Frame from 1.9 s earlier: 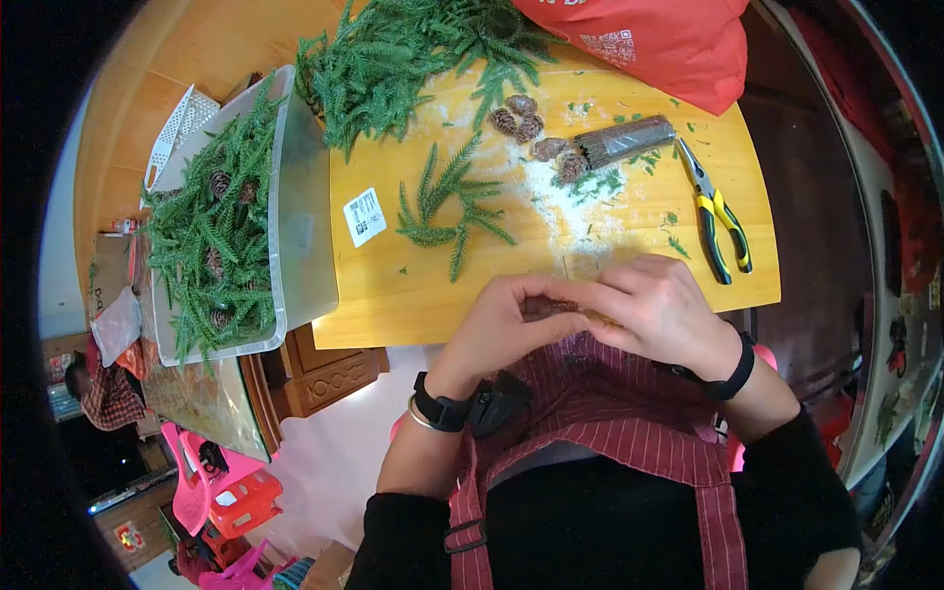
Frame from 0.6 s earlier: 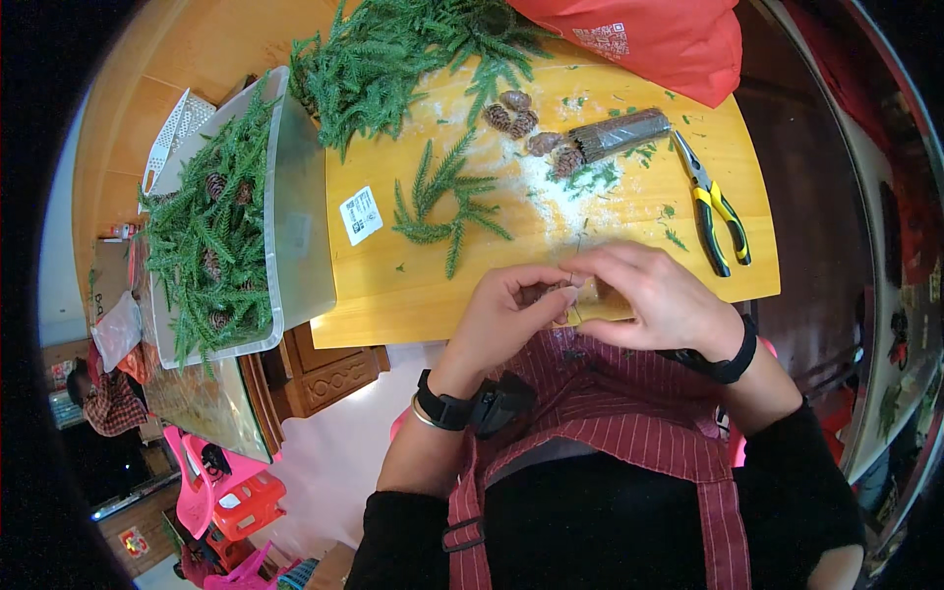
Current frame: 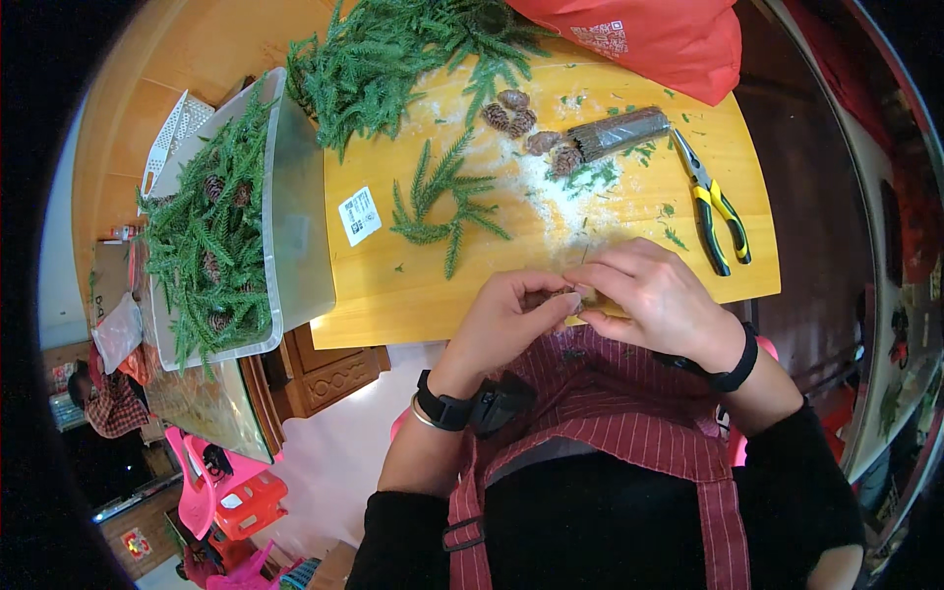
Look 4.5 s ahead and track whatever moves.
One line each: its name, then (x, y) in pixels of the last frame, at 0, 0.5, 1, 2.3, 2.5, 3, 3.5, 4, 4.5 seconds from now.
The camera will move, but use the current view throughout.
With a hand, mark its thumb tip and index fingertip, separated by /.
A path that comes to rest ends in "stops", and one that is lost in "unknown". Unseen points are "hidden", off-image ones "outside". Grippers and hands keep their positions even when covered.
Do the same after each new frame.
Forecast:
small brown pine cone with wire: (569, 295) (567, 295) (572, 289) (687, 234) (664, 179) (651, 145) (647, 190) (614, 172) (617, 166)
left hand: (573, 303)/(580, 297) (574, 303)/(580, 292) (583, 299)/(589, 279) (666, 251)/(682, 185) (655, 192)/(665, 137) (642, 155)/(648, 111) (634, 204)/(640, 167) (628, 181)/(617, 140) (616, 186)/(593, 149)
right hand: (598, 315)/(583, 279) (605, 314)/(582, 271) (621, 286)/(607, 264) (728, 291)/(692, 175) (700, 194)/(679, 128) (678, 139)/(668, 112) (665, 154)/(660, 146) (660, 145)/(655, 137) (698, 192)/(700, 152)

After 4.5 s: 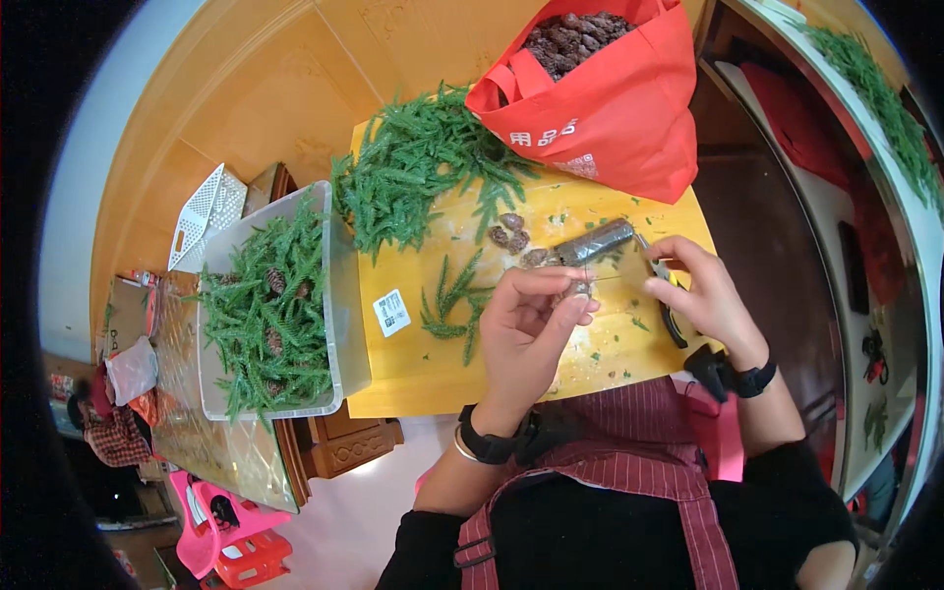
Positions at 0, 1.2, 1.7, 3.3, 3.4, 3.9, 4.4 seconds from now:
small brown pine cone with wire: (578, 292) (599, 289) (593, 288) (592, 298) (586, 305) (592, 294) (581, 284)
yellow and black needle-nose pliers: (662, 285) (678, 322) (676, 315) (680, 313) (676, 313) (680, 312) (689, 309)
left hand: (578, 304)/(563, 282) (602, 307)/(594, 272) (596, 306)/(586, 269) (585, 306)/(574, 273) (587, 322)/(589, 285) (578, 299)/(581, 271) (574, 293)/(579, 268)
right hand: (651, 289)/(654, 256) (696, 361)/(681, 344) (689, 345)/(683, 340) (694, 339)/(710, 332) (693, 339)/(710, 330) (694, 338)/(711, 328) (698, 349)/(695, 331)

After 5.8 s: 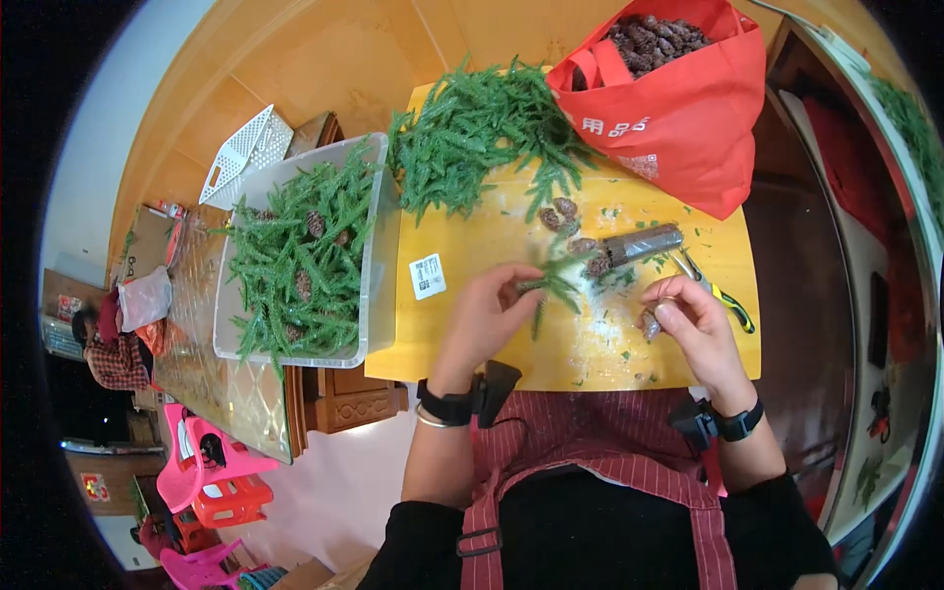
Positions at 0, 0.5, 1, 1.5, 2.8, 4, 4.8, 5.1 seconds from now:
small brown pine cone with wire: (651, 322) (669, 319) (675, 318) (677, 358) (705, 332) (675, 342) (688, 335) (684, 334)
small ring of green pine sprigs: (555, 280) (623, 289) (638, 286) (633, 285) (642, 294) (643, 286) (655, 296) (655, 296)
left hand: (536, 301)/(533, 282) (590, 307)/(598, 285) (610, 313)/(611, 274) (609, 300)/(605, 270) (611, 308)/(617, 286) (607, 304)/(609, 295) (624, 320)/(621, 301) (626, 322)/(624, 307)
right hand: (658, 310)/(653, 301) (661, 319)/(651, 301) (670, 316)/(664, 296) (656, 359)/(663, 339) (674, 345)/(668, 307) (648, 347)/(649, 305) stops

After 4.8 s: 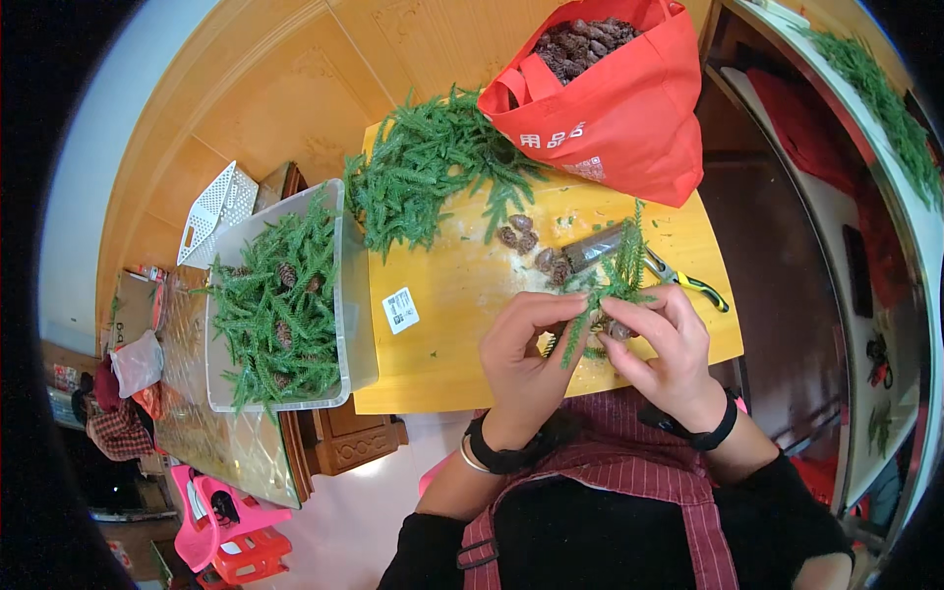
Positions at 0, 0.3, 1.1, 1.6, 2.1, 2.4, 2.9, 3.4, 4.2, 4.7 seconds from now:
small brown pine cone with wire: (619, 327) (616, 327) (641, 342) (630, 334) (630, 334) (630, 334) hidden hidden hidden hidden
yellow and black needle-nose pliers: (680, 280) (680, 280) (680, 280) (673, 284) (704, 299) (666, 354) (652, 351) (647, 341) (646, 337) (645, 346)
small ring of green pine sprigs: (606, 295) (606, 295) (593, 298) (595, 303) (604, 272) (607, 273) (594, 263) (606, 272) (610, 281) (615, 278)
left hand: (584, 323)/(576, 306) (587, 325)/(579, 311) (557, 307)/(546, 290) (565, 309)/(551, 288) (558, 308)/(565, 301) (571, 309)/(576, 299) (559, 307)/(566, 299) (568, 308)/(573, 299) stops
right hand: (613, 341)/(605, 298) (614, 338)/(601, 303) (644, 354)/(643, 333) (683, 319)/(691, 275) (716, 322)/(708, 326) (673, 385)/(667, 377) (658, 387)/(651, 373) (656, 381)/(643, 362) (648, 378)/(656, 365) (668, 377)/(633, 364)

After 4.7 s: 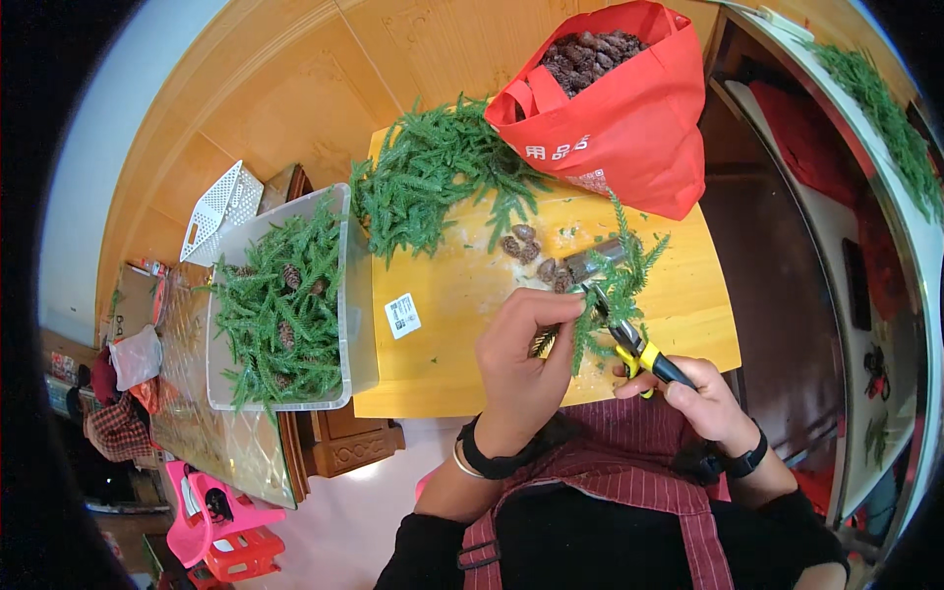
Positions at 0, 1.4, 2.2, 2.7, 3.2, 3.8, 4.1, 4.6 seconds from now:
right hand: (665, 387)/(632, 374) (639, 393)/(653, 369) (650, 399)/(636, 386) (650, 385)/(657, 363) (647, 390)/(658, 370) (648, 404)/(639, 387) (659, 399)/(627, 382) (651, 403)/(630, 381)

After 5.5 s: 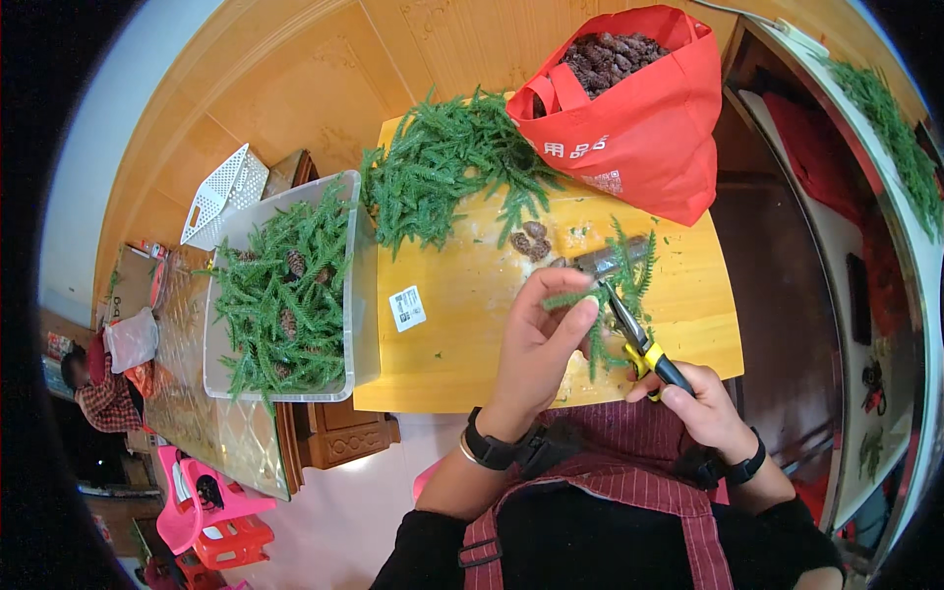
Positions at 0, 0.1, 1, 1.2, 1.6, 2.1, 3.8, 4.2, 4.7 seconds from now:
left hand: (583, 303)/(583, 286) (586, 304)/(583, 283) (586, 308)/(575, 300) (583, 305)/(573, 301) (580, 307)/(573, 302) (580, 310)/(585, 289) (590, 324)/(588, 305) stops
right hand: (657, 392)/(640, 379) (656, 392)/(639, 380) (657, 396)/(640, 372) (656, 395)/(639, 375) (655, 393)/(650, 374) (656, 393)/(651, 372) (662, 389)/(672, 365) (661, 393)/(668, 364) (658, 405)/(652, 386)

